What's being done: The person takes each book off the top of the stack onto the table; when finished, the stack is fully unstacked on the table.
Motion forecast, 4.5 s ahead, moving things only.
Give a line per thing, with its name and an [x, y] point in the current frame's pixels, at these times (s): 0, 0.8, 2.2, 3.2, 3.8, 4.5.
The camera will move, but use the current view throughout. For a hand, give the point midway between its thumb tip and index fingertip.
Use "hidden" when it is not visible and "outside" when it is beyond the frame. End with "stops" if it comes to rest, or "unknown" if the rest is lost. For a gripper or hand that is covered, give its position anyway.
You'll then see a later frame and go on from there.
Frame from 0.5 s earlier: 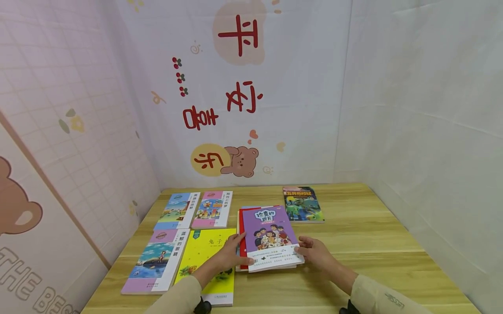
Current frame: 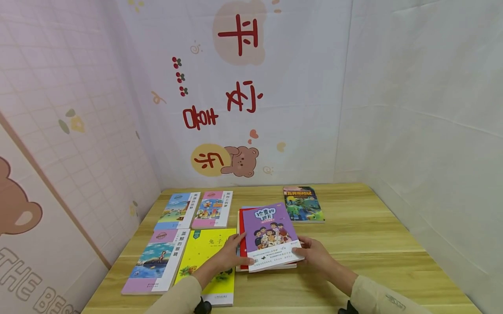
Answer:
purple book with cartoon family cover: [270, 235] [279, 233] [349, 202] [338, 202] stops
red book with white title strip: [242, 239] [242, 239] [242, 239] [242, 239] [242, 239] [268, 235]
right hand: [294, 247] [306, 244] [375, 211] [345, 204] [298, 229] [293, 242]

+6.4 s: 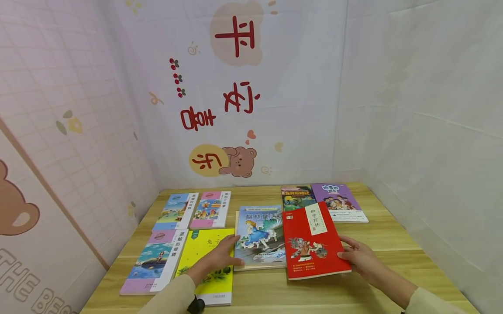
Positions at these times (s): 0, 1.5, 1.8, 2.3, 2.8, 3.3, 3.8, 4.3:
red book with white title strip: [313, 240] [323, 258] stops
right hand: [339, 248] [314, 242] [296, 240] [289, 241] [286, 238] [287, 241] [283, 236] unknown

